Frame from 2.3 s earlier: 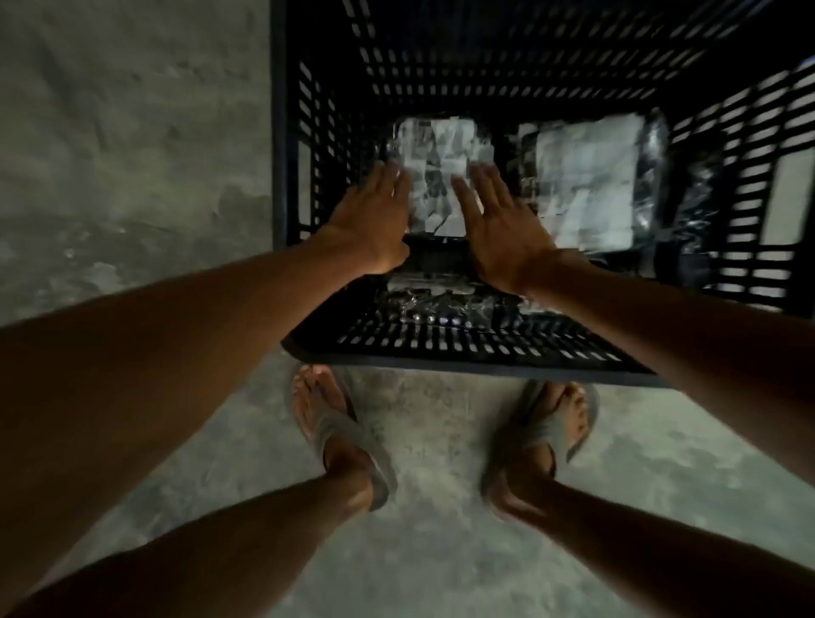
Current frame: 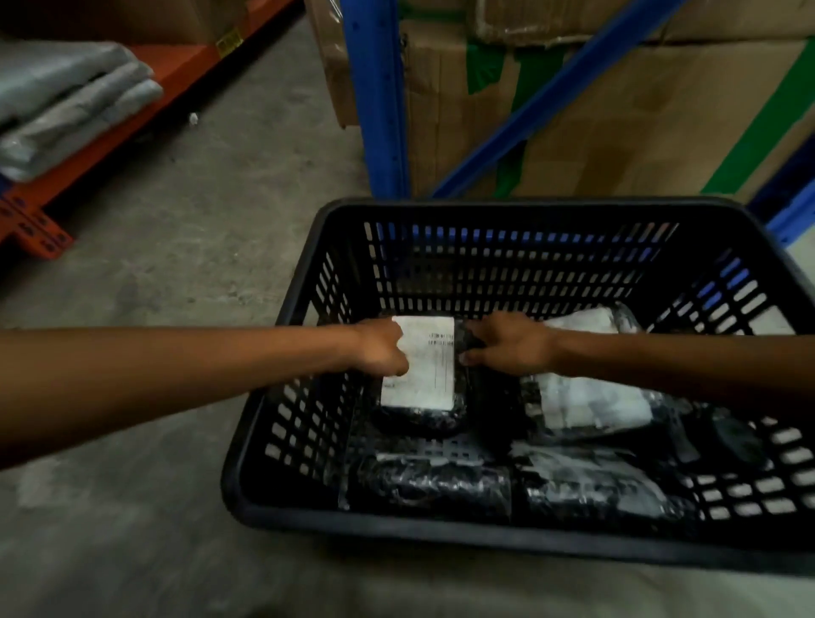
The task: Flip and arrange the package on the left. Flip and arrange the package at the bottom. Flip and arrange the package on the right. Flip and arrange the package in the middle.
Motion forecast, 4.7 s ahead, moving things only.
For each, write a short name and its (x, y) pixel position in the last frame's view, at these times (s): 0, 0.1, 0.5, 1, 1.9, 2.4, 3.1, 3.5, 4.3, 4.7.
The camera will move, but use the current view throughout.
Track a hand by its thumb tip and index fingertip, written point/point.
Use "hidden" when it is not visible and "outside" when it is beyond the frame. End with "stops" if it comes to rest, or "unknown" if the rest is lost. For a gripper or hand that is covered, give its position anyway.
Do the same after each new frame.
black wrapped package with white label: (423, 367) (422, 404) stops
black wrapped package with barcode label: (433, 486) (433, 486) (435, 470) (439, 375) (414, 342) (418, 372) stops
wide black wrapped package with white label: (592, 376) (592, 376) (592, 376) (592, 376) (592, 376) (569, 362) (523, 303) (424, 320) stops
black package with overlapping white labels: hidden hidden hidden hidden hidden hidden (563, 400) (563, 400) (555, 368) (549, 359)
right hand: (455, 363)/(458, 352) (459, 400)/(457, 389) (465, 489)/(447, 465) (478, 350)/(476, 340) (485, 329)/(489, 288) (633, 398)/(593, 343) (570, 209)/(548, 255) (439, 305)/(456, 285) (610, 428)/(577, 372) (589, 389)/(580, 368)

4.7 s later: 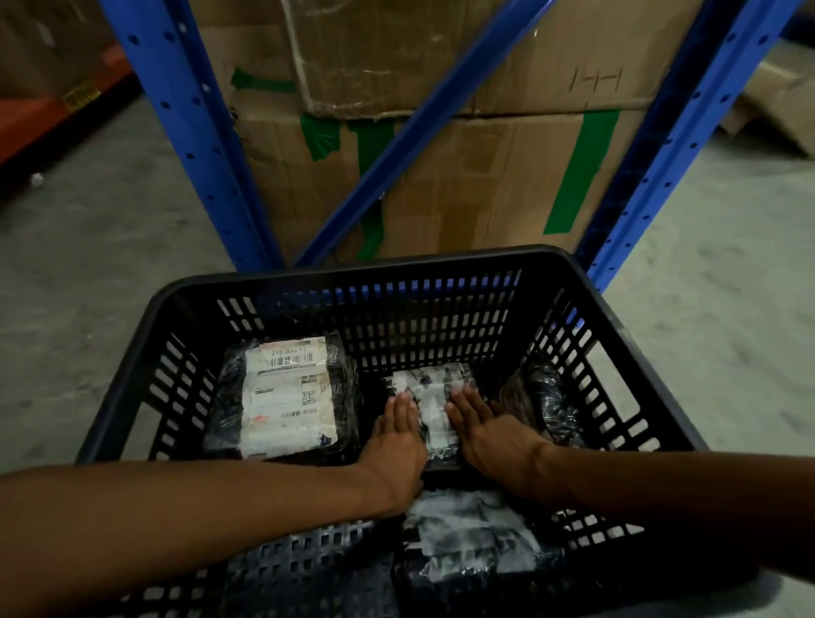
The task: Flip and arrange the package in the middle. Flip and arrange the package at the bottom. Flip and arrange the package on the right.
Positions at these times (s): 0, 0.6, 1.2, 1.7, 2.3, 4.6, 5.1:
black package with overlapping white labels: (433, 410) (445, 361) (445, 415) (429, 419) (428, 484) stops
black wrapped package with barcode label: (471, 538) (471, 538) (471, 538) (471, 538) (460, 542) (421, 430) (421, 430)
shiny black wrapped package with label: (544, 408) (544, 408) (544, 408) (544, 408) (544, 408) (546, 442) (512, 401)
left hand: (413, 474)/(408, 398) (397, 290)/(400, 322) (425, 406)/(409, 386) (422, 420)/(382, 382) (415, 591)/(427, 518) (551, 488)/(535, 502) (441, 370)/(430, 375)
right hand: (475, 433)/(468, 409) (496, 263)/(469, 300) (457, 396)/(475, 383) (455, 418)/(460, 390) (514, 569)/(494, 527) (578, 473)/(534, 449) (519, 264)/(537, 319)

